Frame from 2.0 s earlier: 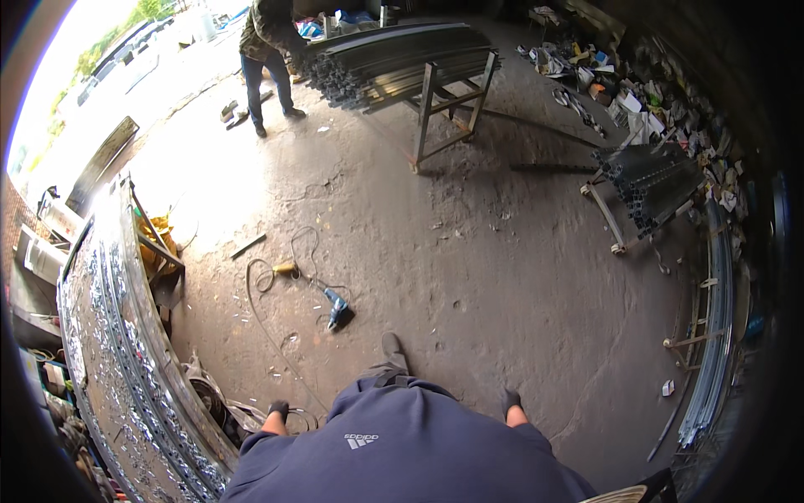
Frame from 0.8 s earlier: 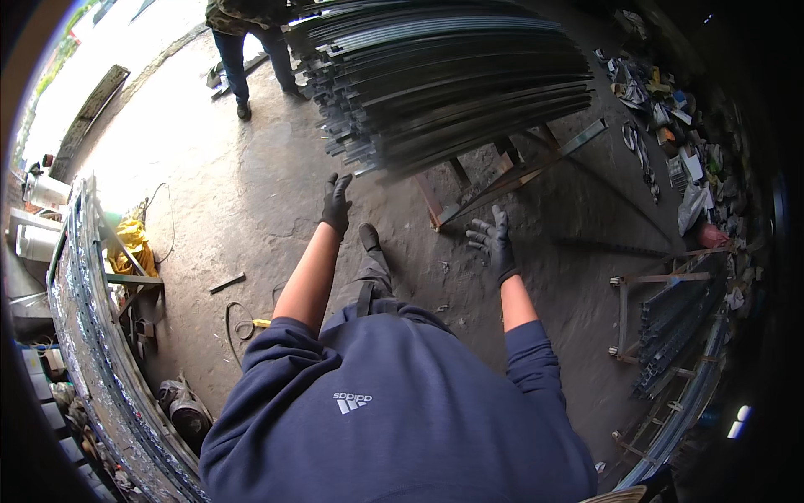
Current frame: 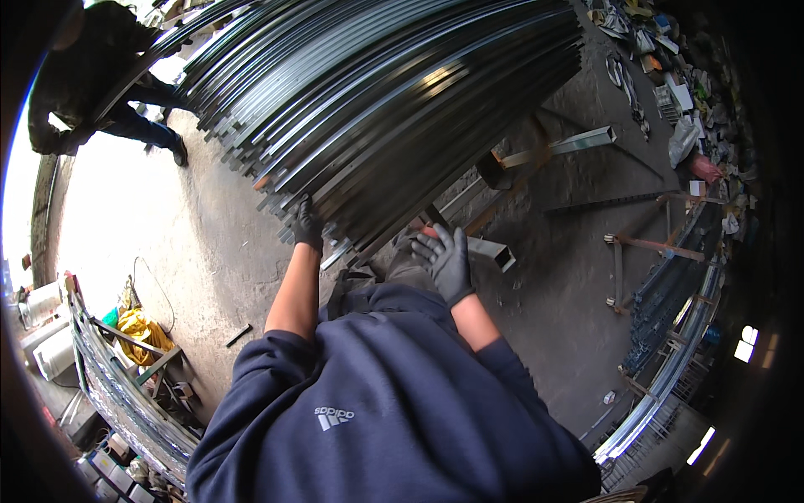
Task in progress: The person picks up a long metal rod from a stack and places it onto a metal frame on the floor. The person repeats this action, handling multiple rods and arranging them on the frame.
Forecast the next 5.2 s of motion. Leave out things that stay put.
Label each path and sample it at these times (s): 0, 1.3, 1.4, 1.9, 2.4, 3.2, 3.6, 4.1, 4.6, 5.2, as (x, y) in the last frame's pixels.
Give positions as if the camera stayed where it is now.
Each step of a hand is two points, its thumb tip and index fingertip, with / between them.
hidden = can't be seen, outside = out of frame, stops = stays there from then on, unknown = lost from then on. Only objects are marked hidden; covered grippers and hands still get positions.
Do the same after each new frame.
bundle of long metal rods: hidden (437, 155) (437, 155) (434, 158) (442, 156) (459, 147) (494, 130) (494, 138) (506, 133) (496, 118)
left hand: (305, 197)/(307, 194) (315, 227)/(303, 231) (302, 220)/(297, 222) (314, 203)/(316, 201) (318, 196)/(319, 199) (381, 204)/(383, 185) (440, 170)/(424, 174) (433, 188)/(425, 197) (435, 165)/(444, 193) (432, 152)/(424, 160)
right hand: (462, 231)/(434, 227) (445, 142)/(421, 137) (445, 142)/(422, 137) (439, 146)/(419, 142) (441, 152)/(424, 148) (451, 160)/(432, 156) (459, 170)/(440, 163) (478, 178)/(460, 170) (492, 184)/(487, 187) (527, 117)/(528, 136)

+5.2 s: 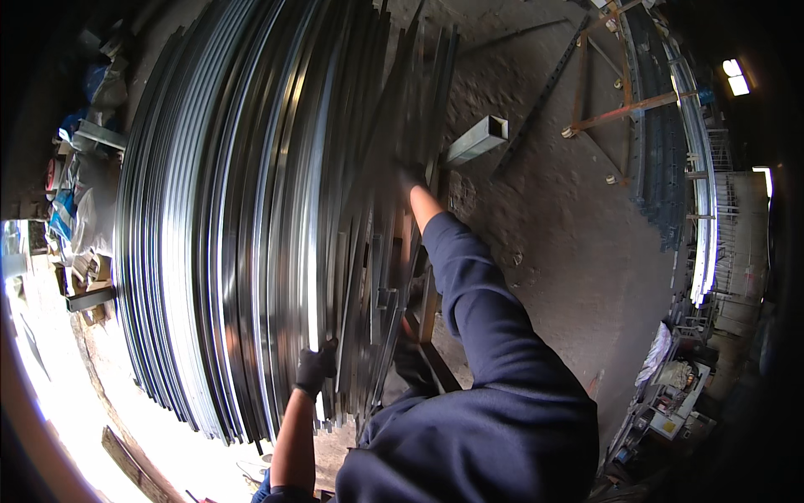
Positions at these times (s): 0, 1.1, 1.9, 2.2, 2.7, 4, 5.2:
bundle of long metal rods: (358, 214) (326, 185) (330, 215) (326, 215) (297, 242) (406, 189) (397, 173)
left hand: (331, 345)/(333, 357) (328, 371)/(326, 373) (334, 379)/(331, 380) (333, 380)/(331, 377) (305, 376)/(299, 369) (410, 297)/(390, 290) (394, 194)/(381, 197)
right hand: (390, 159)/(410, 164) (362, 59)/(362, 62) (455, 55)/(452, 60) (425, 190)/(422, 197) (427, 252)/(421, 246) (393, 150)/(388, 154) (405, 151)/(394, 162)

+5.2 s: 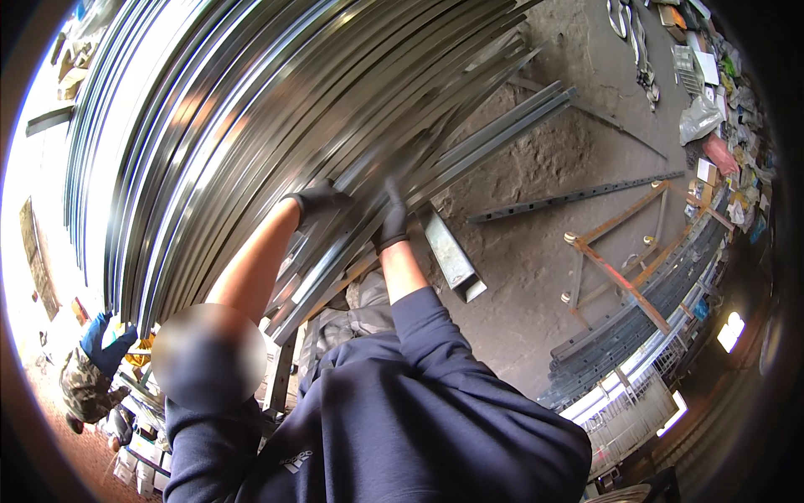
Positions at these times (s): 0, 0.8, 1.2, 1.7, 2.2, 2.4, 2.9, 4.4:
bundle of long metal rods: (371, 189) (305, 246) (278, 330) (320, 304) (340, 294) (348, 294) (365, 337) (294, 490)
left hand: (349, 211)/(341, 192) (277, 314)/(275, 297) (262, 411)/(245, 373) (287, 431)/(271, 390) (302, 432)/(279, 394) (299, 437)/(278, 402) (289, 440)/(278, 419) (333, 478)/(315, 473)
right hand: (393, 180)/(378, 175) (320, 270)/(301, 259) (273, 385)/(260, 377) (334, 378)/(322, 374) (337, 221)/(331, 220) (347, 237)/(341, 238) (356, 324)/(357, 335) (251, 497)/(263, 498)

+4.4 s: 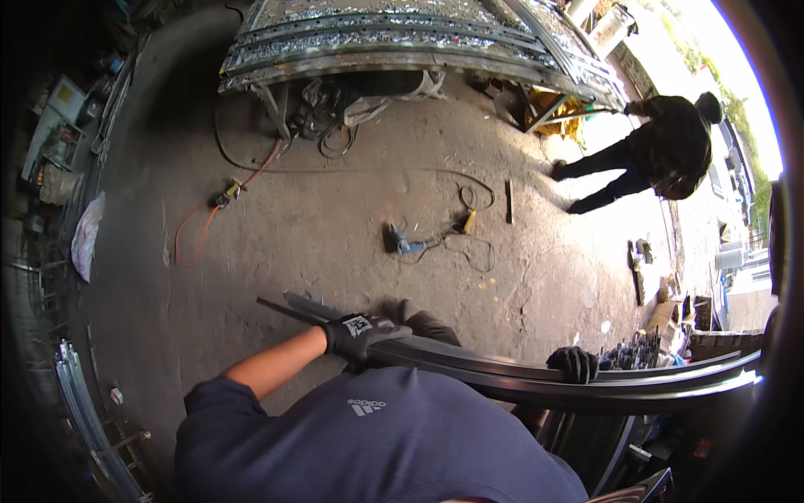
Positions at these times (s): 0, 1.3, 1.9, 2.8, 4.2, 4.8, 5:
bundle of long metal rods: (502, 375) outside outside (381, 1) stops
long square metal rod: hidden hidden hidden hidden (336, 25) (307, 5) (285, 8)
left hand: (374, 363)/(405, 330) (323, 49)/(320, 39) (362, 9)/(352, 10) (352, 42)/(350, 42) (238, 99)/(240, 102) (234, 84)/(238, 86) (238, 80)/(242, 82)
right hand: (609, 362)/(589, 379) (392, 25)/(383, 25) (382, 6)/(376, 7) (416, 7)/(412, 10) (338, 69)/(339, 73) (304, 59)/(308, 52) (270, 60)/(273, 60)

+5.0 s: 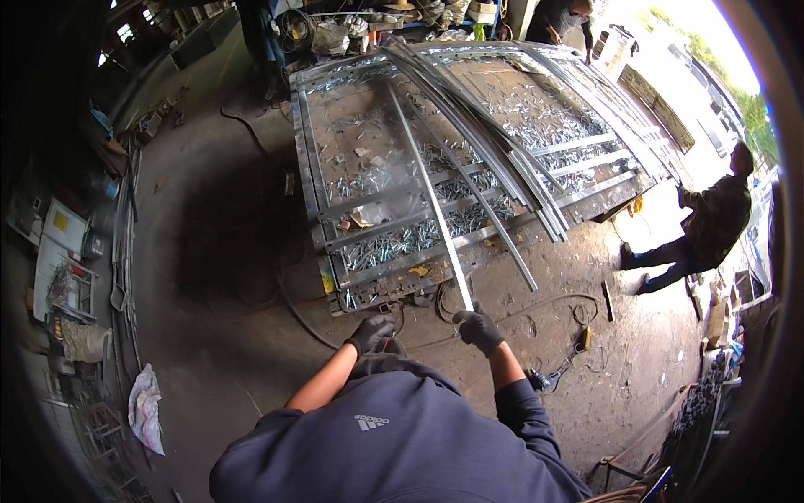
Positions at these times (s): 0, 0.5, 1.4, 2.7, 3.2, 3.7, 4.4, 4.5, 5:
long square metal rod: (433, 201) (437, 336) (397, 384) (392, 346) (358, 244) (344, 199) (342, 187) stops
left hand: (393, 326)/(397, 324) (423, 356)/(426, 358) (382, 306)/(388, 311) (296, 328)/(297, 331) (275, 326)/(276, 327) (267, 328)/(269, 333) (279, 329)/(277, 332) (280, 325)/(278, 330) (286, 315)/(285, 320)
right hand: (464, 314)/(463, 308) (450, 485)/(456, 486) (439, 495)/(438, 501) (425, 427)/(421, 434) (381, 324)/(394, 312) (375, 318)/(384, 321) (375, 299)/(374, 306) (375, 299)/(374, 306) (374, 292)/(372, 296)

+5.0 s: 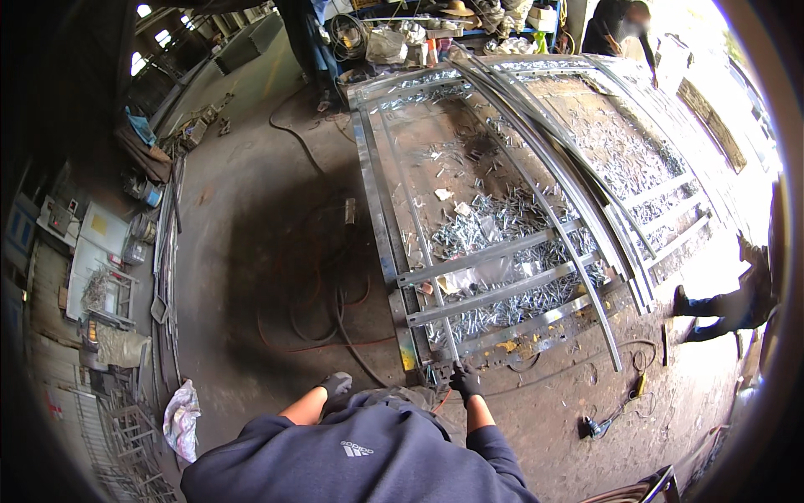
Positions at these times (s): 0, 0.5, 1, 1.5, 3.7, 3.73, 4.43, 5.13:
long square metal rod: (553, 216) (553, 216) (553, 216) (559, 278) (492, 410) (492, 410) (474, 289) (452, 226)
left hand: (354, 381)/(352, 384) (349, 392)/(348, 397) (363, 393)/(365, 395) (420, 402)/(419, 403) (440, 394)/(440, 394) (435, 395)/(435, 395) (386, 387)/(385, 387) (382, 382)/(382, 386)
right hand: (456, 365)/(453, 368) (449, 358)/(447, 363) (568, 347)/(584, 338) (562, 387)/(568, 377) (517, 501)/outside (516, 499)/outside (490, 365)/(499, 350) (493, 361)/(488, 365)

